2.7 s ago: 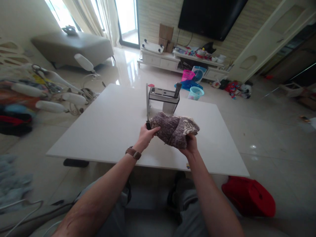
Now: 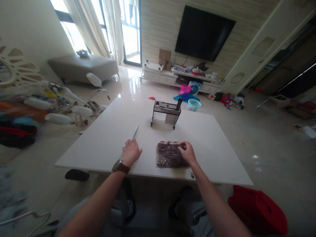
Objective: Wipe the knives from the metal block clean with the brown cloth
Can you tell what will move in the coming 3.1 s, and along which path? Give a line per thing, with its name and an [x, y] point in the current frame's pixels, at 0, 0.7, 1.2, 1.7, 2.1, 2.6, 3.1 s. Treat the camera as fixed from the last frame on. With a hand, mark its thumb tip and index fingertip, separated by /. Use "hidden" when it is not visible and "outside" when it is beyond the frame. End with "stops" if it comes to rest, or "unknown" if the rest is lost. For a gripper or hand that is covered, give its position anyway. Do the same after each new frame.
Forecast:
honing steel with black handle: [134, 136] [129, 147] stops
steel cleaver with black handle: [172, 115] [172, 116] [175, 105] [165, 99] [148, 131] [152, 120] [159, 122]
left hand: [140, 149]/[135, 143] [149, 147]/[144, 139] [149, 147]/[145, 139] [161, 145]/[163, 146] [160, 141]/[162, 141] [153, 140]/[150, 141] [155, 141]/[154, 145]
right hand: [180, 147]/[181, 145] [177, 104]/[183, 101] [178, 88]/[183, 87] [187, 87]/[190, 90] [162, 144]/[166, 147] [186, 152]/[188, 154] [184, 150]/[181, 149]

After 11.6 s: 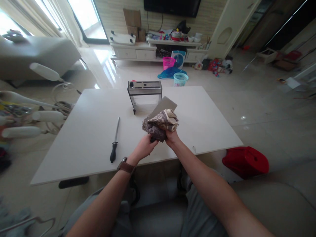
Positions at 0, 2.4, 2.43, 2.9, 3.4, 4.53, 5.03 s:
brown patterned cloth: [160, 124] [171, 121] [171, 121] [173, 117] [176, 117] [173, 121] [176, 117]
steel cleaver with black handle: [162, 112] [153, 132] [153, 132] [154, 131] [156, 131] [153, 130] [154, 127]
left hand: [159, 141]/[157, 141] [140, 148]/[141, 149] [140, 147]/[141, 149] [142, 147]/[143, 149] [142, 148]/[144, 149] [143, 147]/[142, 148] [144, 143]/[141, 143]
right hand: [158, 125]/[163, 118] [171, 116]/[170, 109] [171, 114]/[170, 109] [174, 115]/[174, 110] [179, 109]/[176, 107] [172, 116]/[172, 110] [173, 115]/[175, 111]

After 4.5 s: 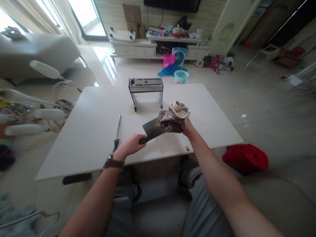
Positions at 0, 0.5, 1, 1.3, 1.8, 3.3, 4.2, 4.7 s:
brown patterned cloth: [174, 118] [177, 114] [183, 110] [185, 108] [163, 121] [160, 123] stops
steel cleaver with black handle: [155, 128] [155, 124] [157, 121] [142, 106] [156, 109] stops
left hand: [145, 144]/[144, 145] [145, 140]/[143, 140] [146, 136]/[144, 135] [137, 124]/[138, 130] [148, 126]/[149, 135] [150, 130]/[149, 135] stops

